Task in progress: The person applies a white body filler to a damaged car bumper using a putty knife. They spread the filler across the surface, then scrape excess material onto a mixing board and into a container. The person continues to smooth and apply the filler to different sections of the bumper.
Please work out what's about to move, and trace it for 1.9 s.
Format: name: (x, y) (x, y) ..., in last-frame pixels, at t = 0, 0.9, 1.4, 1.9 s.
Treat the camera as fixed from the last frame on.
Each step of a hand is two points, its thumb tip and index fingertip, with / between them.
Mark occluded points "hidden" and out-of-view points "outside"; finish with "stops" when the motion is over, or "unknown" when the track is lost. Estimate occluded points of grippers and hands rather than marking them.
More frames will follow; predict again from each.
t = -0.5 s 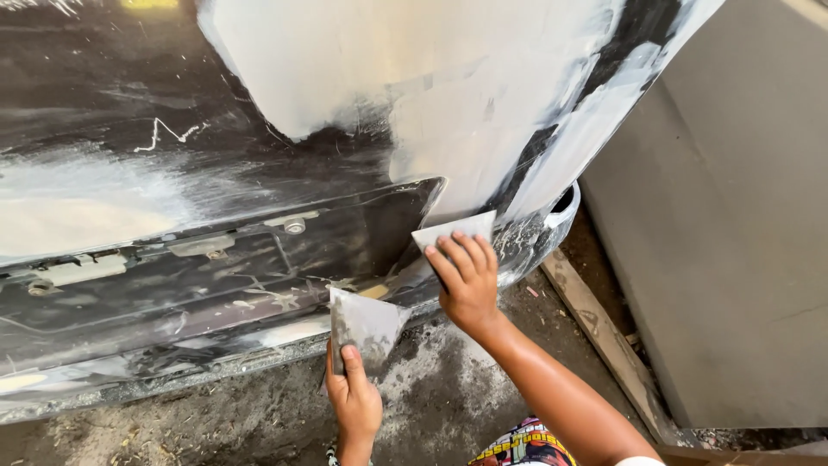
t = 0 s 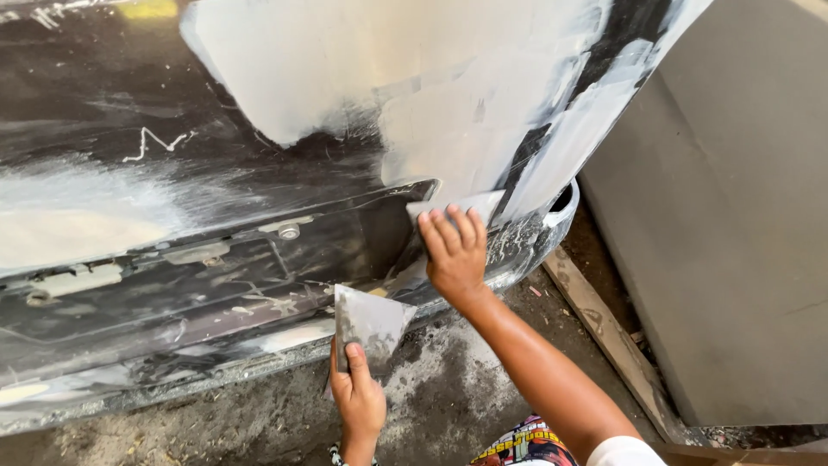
metal putty scraper: (454, 212) (449, 238) (475, 201) (469, 217)
right hand: (436, 234)/(424, 214) (437, 264)/(425, 236) (472, 224)/(460, 196) (476, 223)/(472, 207)

